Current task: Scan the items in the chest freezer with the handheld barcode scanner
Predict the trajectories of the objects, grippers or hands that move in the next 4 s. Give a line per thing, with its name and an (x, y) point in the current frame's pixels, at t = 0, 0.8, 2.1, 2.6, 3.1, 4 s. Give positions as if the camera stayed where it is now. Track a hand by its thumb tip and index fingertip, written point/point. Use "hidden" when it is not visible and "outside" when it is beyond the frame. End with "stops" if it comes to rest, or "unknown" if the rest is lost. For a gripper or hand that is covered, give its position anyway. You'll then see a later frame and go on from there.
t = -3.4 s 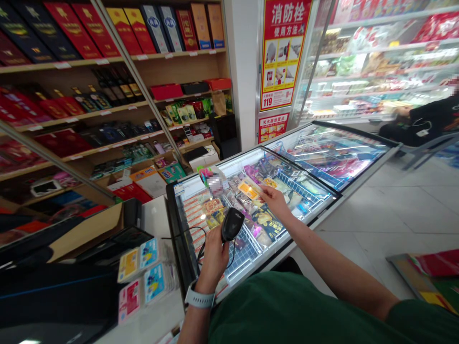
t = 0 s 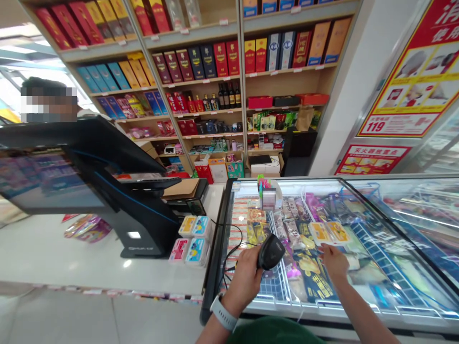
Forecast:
black handheld barcode scanner: (270, 253) (260, 258) (234, 265) (239, 266) (257, 266) (266, 271)
small plastic box with blue label: (196, 250) (196, 250) (195, 252) (205, 251) (252, 245) (287, 246)
left hand: (258, 269)/(266, 249) (251, 277)/(255, 252) (224, 286)/(226, 262) (229, 285)/(232, 260) (247, 283)/(251, 259) (255, 287)/(261, 263)
right hand: (325, 247)/(320, 247) (272, 246)/(271, 247) (199, 266)/(190, 257) (210, 259)/(201, 259) (258, 248)/(259, 242) (294, 246)/(294, 241)

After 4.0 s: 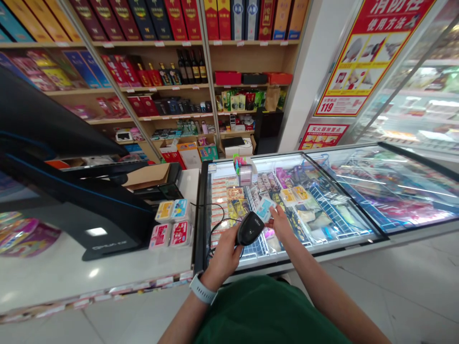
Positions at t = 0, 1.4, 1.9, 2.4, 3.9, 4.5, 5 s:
black handheld barcode scanner: (249, 230) (245, 220) (246, 221) (247, 223) (248, 223) (249, 220) (247, 217)
small plastic box with blue label: (265, 209) (276, 197) (280, 190) (278, 190) (277, 191) (277, 188) (299, 187)
left hand: (241, 245)/(244, 225) (236, 234)/(241, 217) (238, 234)/(242, 217) (238, 236)/(243, 220) (240, 235)/(245, 219) (241, 231)/(245, 216) (240, 229)/(242, 214)
right hand: (270, 208)/(270, 205) (282, 204)/(284, 200) (287, 197)/(289, 193) (286, 196)/(286, 193) (286, 198)/(286, 195) (285, 196)/(286, 192) (306, 193)/(307, 190)

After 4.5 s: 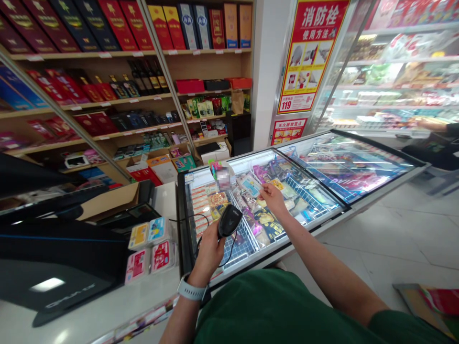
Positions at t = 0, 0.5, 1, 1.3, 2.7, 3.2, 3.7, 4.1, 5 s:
black handheld barcode scanner: (229, 222) (227, 220) (227, 219) (224, 219) (226, 218) (222, 222) (214, 228) (203, 235) (202, 236)
small plastic box with blue label: (251, 185) (272, 180) (274, 189) (267, 189) stops
left hand: (223, 235)/(224, 219) (222, 233)/(222, 217) (222, 232)/(222, 218) (220, 233)/(220, 219) (220, 233)/(220, 216) (217, 238)/(218, 220) (210, 245)/(208, 226) (201, 254)/(198, 235) (201, 255)/(196, 234)
right hand: (260, 191)/(260, 187) (278, 184)/(279, 181) (277, 192)/(281, 191) (271, 189)/(274, 190) unknown

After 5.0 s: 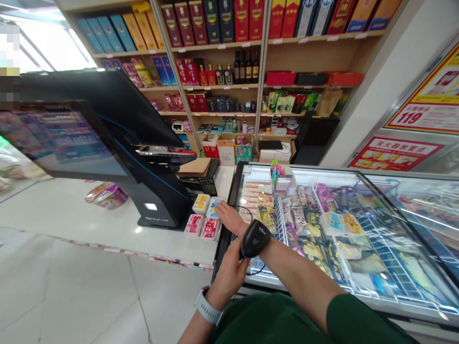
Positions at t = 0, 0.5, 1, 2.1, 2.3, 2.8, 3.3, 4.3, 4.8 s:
black handheld barcode scanner: (255, 240) (258, 241) (270, 242) (285, 246) (287, 246) (289, 247) (287, 246) (288, 249) (264, 242)
small plastic box with blue label: (214, 206) (224, 209) (264, 218) (310, 234) (316, 237) (326, 242) (334, 241) (341, 236) (322, 238)
left hand: (248, 257)/(250, 235) (251, 255)/(253, 237) (265, 255)/(267, 236) (279, 259)/(282, 243) (281, 260)/(284, 243) (282, 258)/(285, 241) (277, 257)/(283, 241) (273, 259)/(283, 241) (250, 249)/(262, 233)
right hand: (220, 215)/(214, 209) (227, 216)/(222, 211) (268, 220)/(268, 222) (317, 247)/(315, 241) (323, 251)/(320, 244) (339, 255)/(336, 248) (341, 253)/(344, 248) (352, 249)/(355, 248) (331, 252)/(336, 251)

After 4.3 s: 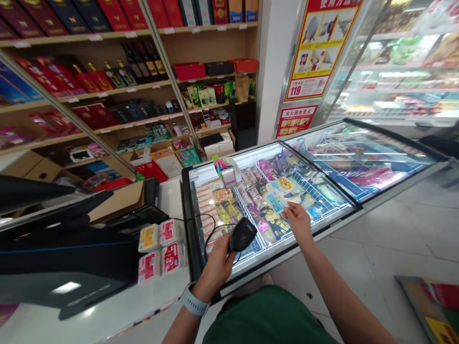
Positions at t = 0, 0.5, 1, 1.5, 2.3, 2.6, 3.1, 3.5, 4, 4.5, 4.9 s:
black handheld barcode scanner: (242, 236) (219, 244) (223, 244) (226, 242) (226, 237) (227, 236) (227, 237) (225, 238) (223, 235) stops
small plastic box with blue label: (276, 201) (261, 212) (258, 205) (262, 207) (259, 203) (259, 203) (258, 204) (259, 213) (285, 210) stops
left hand: (233, 252)/(236, 231) (209, 258)/(215, 237) (215, 259)/(220, 237) (218, 255)/(224, 236) (219, 250)/(223, 231) (221, 250)/(224, 232) (221, 250)/(223, 231) (219, 251)/(222, 233) (217, 248)/(219, 230) stops
right hand: (284, 207)/(286, 204) (270, 219)/(275, 215) (267, 211)/(270, 206) (272, 213)/(274, 208) (268, 209)/(270, 205) (268, 209)/(270, 204) (266, 209)/(268, 205) (266, 216)/(266, 213) (289, 215)/(289, 210) (286, 218)/(285, 215) (286, 219)/(285, 215)

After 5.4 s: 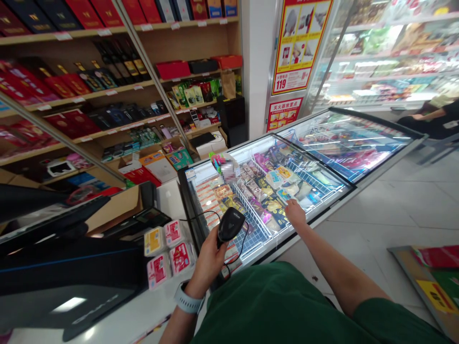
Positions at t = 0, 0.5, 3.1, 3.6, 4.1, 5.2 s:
black handheld barcode scanner: (230, 226) (228, 227) (212, 234) (216, 232) (222, 227) (225, 223)
small plastic box with red label: (180, 258) (180, 258) hidden hidden (246, 213) (253, 204)
left hand: (227, 239)/(227, 223) (225, 242)/(223, 224) (209, 250)/(209, 235) (214, 246)/(212, 229) (220, 241)/(218, 224) (223, 236)/(220, 220)

